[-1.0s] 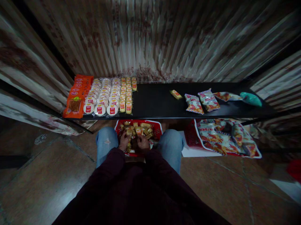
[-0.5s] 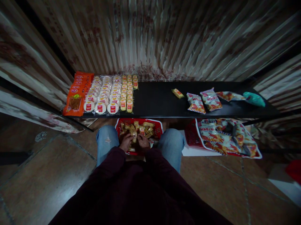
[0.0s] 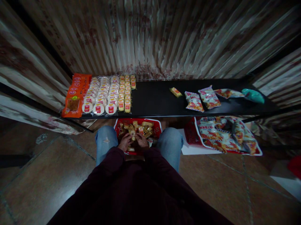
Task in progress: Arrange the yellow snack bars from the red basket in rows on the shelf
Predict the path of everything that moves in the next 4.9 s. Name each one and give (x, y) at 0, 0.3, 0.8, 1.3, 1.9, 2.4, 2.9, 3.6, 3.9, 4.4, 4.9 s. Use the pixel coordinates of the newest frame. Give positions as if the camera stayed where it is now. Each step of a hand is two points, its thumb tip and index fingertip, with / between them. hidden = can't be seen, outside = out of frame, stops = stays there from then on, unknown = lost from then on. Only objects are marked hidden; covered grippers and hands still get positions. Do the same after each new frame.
right hand: (135, 135)/(135, 135) (138, 135)/(137, 133) (135, 135)/(135, 133) (137, 135)/(136, 132) (137, 134)/(138, 130) (136, 134)/(136, 133) (136, 134)/(136, 134) (135, 136)/(137, 137) (134, 136)/(135, 137) stops

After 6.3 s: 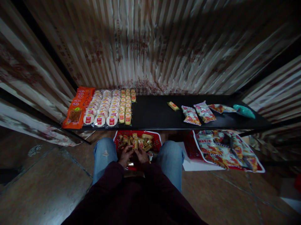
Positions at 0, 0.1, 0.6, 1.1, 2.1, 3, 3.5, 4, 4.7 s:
yellow snack bar with red label: (135, 144) (136, 144) (137, 143) (140, 135) (141, 113) (138, 102) (135, 101) stops
left hand: (135, 150)/(133, 147) (135, 150)/(133, 148) (136, 149)/(135, 145) (137, 141)/(137, 137) (139, 121)/(140, 117) (140, 109)/(140, 107) (139, 106)/(138, 104) (139, 107)/(137, 103) unknown

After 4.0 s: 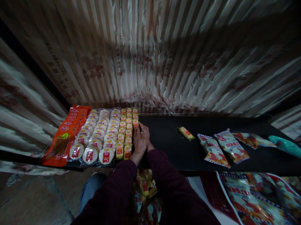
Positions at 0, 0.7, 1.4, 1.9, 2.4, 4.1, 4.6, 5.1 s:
yellow snack bar with red label: hidden hidden hidden hidden (122, 179) (133, 199) stops
right hand: (140, 130)/(137, 124) (145, 138)/(142, 132) (144, 175)/(138, 166) (133, 207)/(129, 198) (133, 205)/(129, 202) (138, 195)/(137, 191) unknown

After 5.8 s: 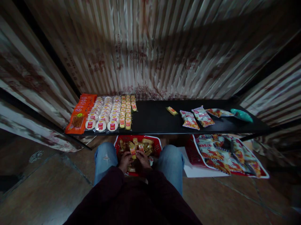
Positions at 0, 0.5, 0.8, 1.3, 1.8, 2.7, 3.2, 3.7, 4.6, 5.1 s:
yellow snack bar with red label: (133, 152) (135, 151) (136, 150) (137, 150) (137, 150) (135, 152) (137, 145) (139, 148) (141, 127) (140, 121)

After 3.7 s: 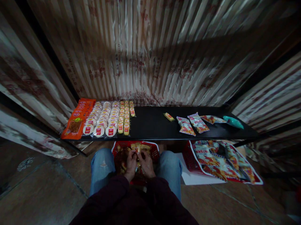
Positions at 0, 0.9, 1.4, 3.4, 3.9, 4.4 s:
yellow snack bar with red label: (137, 154) (139, 133) (139, 126) (133, 115) stops
right hand: (139, 153)/(138, 152) (140, 138)/(141, 132) (140, 131)/(140, 126) (135, 119)/(135, 114) (135, 119)/(134, 115) (136, 121)/(135, 116)

